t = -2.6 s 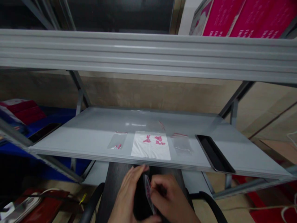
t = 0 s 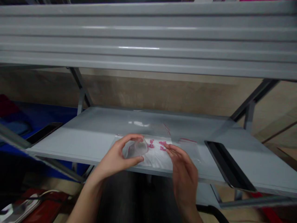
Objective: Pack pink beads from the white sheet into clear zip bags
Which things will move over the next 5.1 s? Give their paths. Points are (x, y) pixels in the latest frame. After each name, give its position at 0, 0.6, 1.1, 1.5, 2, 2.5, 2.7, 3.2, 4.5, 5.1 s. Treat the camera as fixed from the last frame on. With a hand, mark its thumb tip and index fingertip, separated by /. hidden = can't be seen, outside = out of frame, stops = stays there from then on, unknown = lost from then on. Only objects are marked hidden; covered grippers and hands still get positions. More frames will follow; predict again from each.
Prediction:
clear zip bag: (137, 149) (144, 139) (145, 138) (145, 135) (149, 147) (153, 174) (151, 172) (153, 167) (155, 164) (157, 151)
left hand: (142, 158)/(143, 140) (141, 142)/(148, 135) (141, 142)/(148, 135) (140, 140)/(148, 133) (154, 157)/(151, 139) (148, 159)/(146, 161) (148, 159)/(146, 162) (149, 162)/(150, 165) (146, 159)/(148, 164) (146, 143)/(149, 146)
right hand: (174, 156)/(169, 148) (155, 143)/(153, 135) (157, 140)/(153, 135) (162, 145)/(158, 138) (152, 152)/(152, 150) (158, 163)/(157, 169) (158, 167)/(155, 163) (157, 165)/(155, 163) (161, 161)/(161, 163) (160, 155)/(159, 148)

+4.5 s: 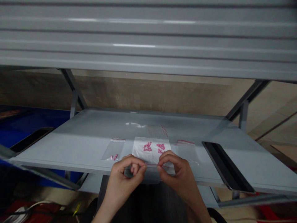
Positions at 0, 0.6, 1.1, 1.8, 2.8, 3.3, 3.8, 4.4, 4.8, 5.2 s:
clear zip bag: (152, 173) (153, 159) (158, 128) (156, 131) stops
clear zip bag with red strip: (114, 149) (114, 149) (114, 149) (114, 149) (142, 188) (145, 201) (143, 206) (139, 202) (134, 196) (134, 198)
left hand: (143, 165)/(145, 171) (142, 148)/(145, 151) (153, 126)/(152, 119) (129, 131)/(133, 127) (125, 187)/(136, 193) unknown
right hand: (159, 167)/(159, 169) (157, 160)/(156, 153) (165, 130)/(165, 132) (158, 140)/(149, 138) (153, 189)/(157, 191) outside (151, 209)/(155, 219) (149, 200)/(154, 207) (141, 210)/(140, 199) (146, 206)/(138, 201)

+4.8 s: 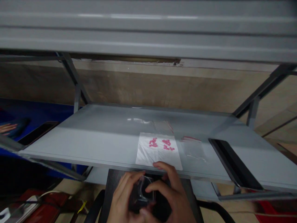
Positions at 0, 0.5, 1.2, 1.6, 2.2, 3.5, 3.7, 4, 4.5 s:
clear zip bag with red strip: (145, 192) (144, 194) (140, 180) (143, 137) (144, 137) (149, 138) (156, 161) (162, 185) (162, 192)
left hand: (148, 197)/(147, 177) (150, 204)/(148, 178) (141, 197)/(145, 168) (143, 142)/(149, 132) (142, 142)/(151, 134) (150, 145)/(153, 131) (159, 168)/(159, 149) (159, 175)/(159, 171) (153, 173)/(146, 182)
right hand: (150, 204)/(149, 194) (155, 201)/(147, 196) (164, 192)/(158, 181) (168, 161)/(163, 161) (163, 162)/(158, 160) (164, 163)/(163, 156) (161, 168)/(161, 160) (167, 172)/(165, 175) (169, 173)/(171, 183)

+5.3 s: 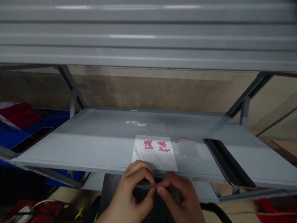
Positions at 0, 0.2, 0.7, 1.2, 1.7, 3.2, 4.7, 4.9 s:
clear zip bag with red strip: (153, 195) (152, 196) (156, 194) (158, 198) (166, 194) (189, 148) (194, 178) (200, 185)
clear zip bag with red strip: (188, 149) (188, 149) (188, 149) (188, 149) (188, 149) hidden (195, 178) (201, 186)
left hand: (152, 189)/(156, 189) (153, 186)/(154, 193) (151, 183)/(150, 190) (155, 191)/(146, 195) (153, 183)/(155, 186) (153, 183)/(159, 175) (199, 188)/(193, 177) (203, 197)/(196, 181)
right hand: (159, 187)/(160, 196) (157, 187)/(159, 197) (163, 188)/(164, 198) (166, 188)/(167, 199) (177, 186)/(177, 198) (198, 137)/(192, 136) (198, 172)/(192, 163) (202, 179)/(199, 170)

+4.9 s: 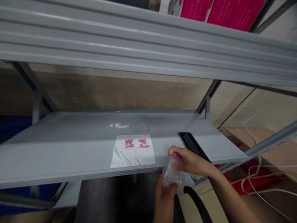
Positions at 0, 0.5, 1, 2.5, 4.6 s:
clear zip bag with red strip: (173, 173) (169, 146) (169, 148) (168, 153) (164, 146)
clear zip bag with red strip: (173, 173) (170, 145) (170, 147) (168, 153) (164, 144)
left hand: (175, 182)/(171, 170) (166, 151)/(161, 135) (164, 152)/(164, 137) (179, 172)/(162, 150) unknown
right hand: (175, 167)/(172, 160) (173, 142)/(175, 136) (177, 144)/(176, 132) (162, 137)/(157, 137) unknown

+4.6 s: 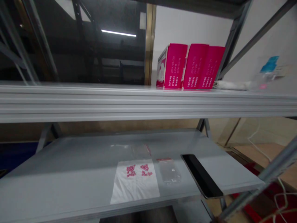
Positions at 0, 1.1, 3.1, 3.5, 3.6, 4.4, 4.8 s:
clear zip bag with red strip: (169, 170) (142, 181) outside outside outside outside (142, 222)

